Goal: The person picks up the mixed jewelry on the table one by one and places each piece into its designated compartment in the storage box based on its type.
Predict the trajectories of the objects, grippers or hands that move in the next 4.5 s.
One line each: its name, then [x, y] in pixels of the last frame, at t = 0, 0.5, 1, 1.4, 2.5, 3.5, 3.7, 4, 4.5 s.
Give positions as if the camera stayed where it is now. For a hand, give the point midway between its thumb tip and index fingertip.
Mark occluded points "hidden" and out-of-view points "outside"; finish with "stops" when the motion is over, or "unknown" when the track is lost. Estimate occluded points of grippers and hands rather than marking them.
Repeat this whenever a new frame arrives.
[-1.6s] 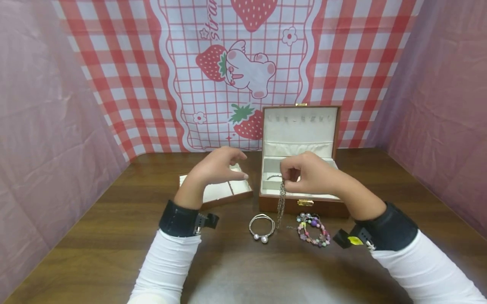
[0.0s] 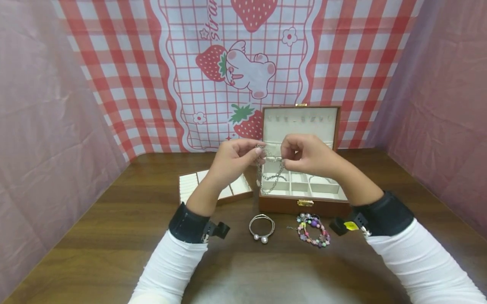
silver chain necklace: [272, 173] [276, 172] [269, 172] [276, 169] [282, 189] [285, 181] [286, 174] [291, 165] [307, 144]
left hand: [267, 148] [259, 141] [262, 152] [270, 152] [283, 154] [278, 144] [277, 143] [276, 145] [265, 158]
right hand: [288, 160] [289, 147] [290, 137] [289, 130] [287, 153] [279, 140] [284, 134] [287, 121] [297, 99]

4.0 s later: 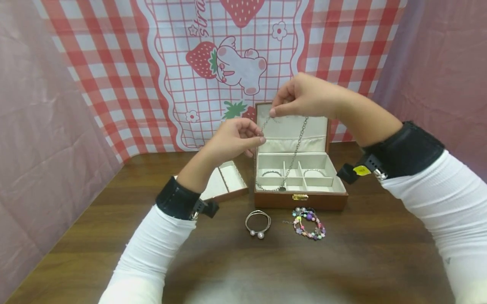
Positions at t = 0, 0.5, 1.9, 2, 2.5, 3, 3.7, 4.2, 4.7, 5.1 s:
silver chain necklace: [283, 160] [298, 139] [281, 131] [282, 131] [277, 130] [273, 134] stops
left hand: [267, 140] [258, 154] [262, 178] stops
right hand: [277, 117] [287, 93] [275, 86] [277, 85] [274, 81] [274, 91] [273, 110] [276, 110] [277, 117] [280, 123]

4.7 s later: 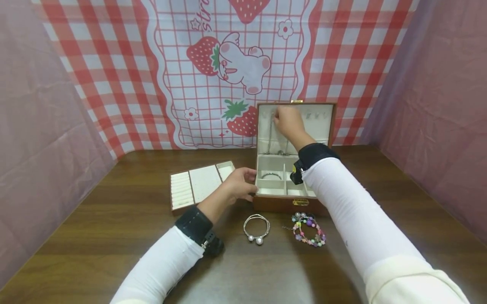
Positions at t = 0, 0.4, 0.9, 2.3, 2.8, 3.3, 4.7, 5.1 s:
silver chain necklace: [272, 137] [272, 136] [273, 137] [273, 125] [273, 131] [276, 133] [282, 131] [280, 127]
left hand: [261, 182] [261, 182] [262, 182] [262, 182] [261, 182] [261, 182] [282, 132] [281, 140]
right hand: [280, 118] [282, 124] [288, 138] [278, 146] [282, 148] [285, 135] [293, 128] [293, 125]

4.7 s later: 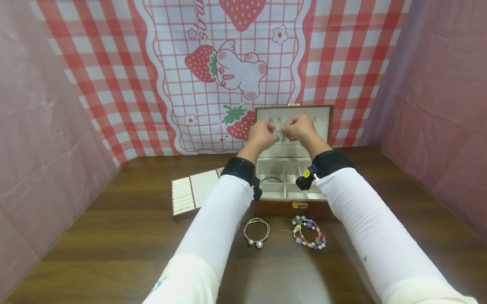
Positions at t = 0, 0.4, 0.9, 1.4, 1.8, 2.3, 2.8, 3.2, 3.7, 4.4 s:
silver chain necklace: [279, 134] [277, 130] [273, 127] [273, 129] [272, 128] stops
left hand: [280, 134] [279, 142] [278, 143] [280, 144] [279, 144] [277, 147] [275, 148] [275, 149] [276, 149] [281, 150]
right hand: [291, 131] [290, 128] [285, 127] [286, 127] [284, 129] [286, 129] [285, 136] [286, 136] [288, 138] [291, 141]

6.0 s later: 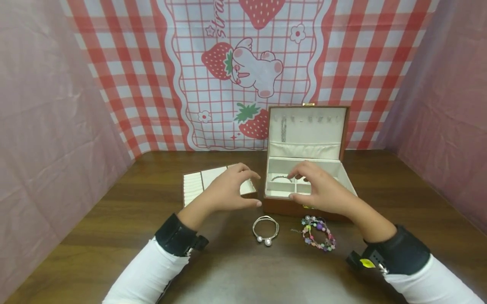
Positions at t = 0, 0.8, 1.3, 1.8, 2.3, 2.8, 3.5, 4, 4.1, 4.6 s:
silver bangle with two beads: [266, 229] [266, 229] [265, 227] [265, 228] [264, 219] [270, 195] [269, 186] [267, 182] stops
left hand: [264, 191] [260, 205] [258, 203] [258, 203] [257, 194] [262, 185] [262, 179] [260, 175] stops
right hand: [293, 187] [271, 227] [272, 239] [276, 240] [277, 230] [285, 205] [287, 186] [287, 179] [290, 177] [319, 160]

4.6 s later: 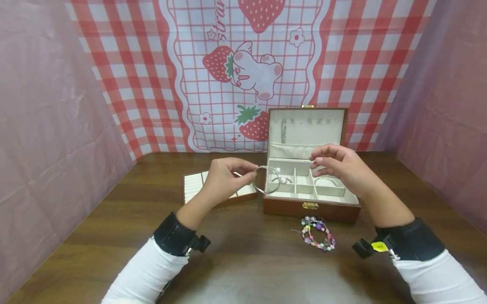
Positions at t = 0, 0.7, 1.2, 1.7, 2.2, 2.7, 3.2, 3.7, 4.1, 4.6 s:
silver bangle with two beads: [267, 179] [280, 167] [290, 159] [311, 155] [322, 159] [325, 177] [326, 189] [331, 193] [336, 194] [334, 197]
left hand: [261, 172] [273, 160] [285, 152] [306, 148] [317, 152] [320, 169] [323, 179] [333, 187] [340, 190] [341, 188]
right hand: [317, 159] [343, 165] [350, 174] [348, 178] stops

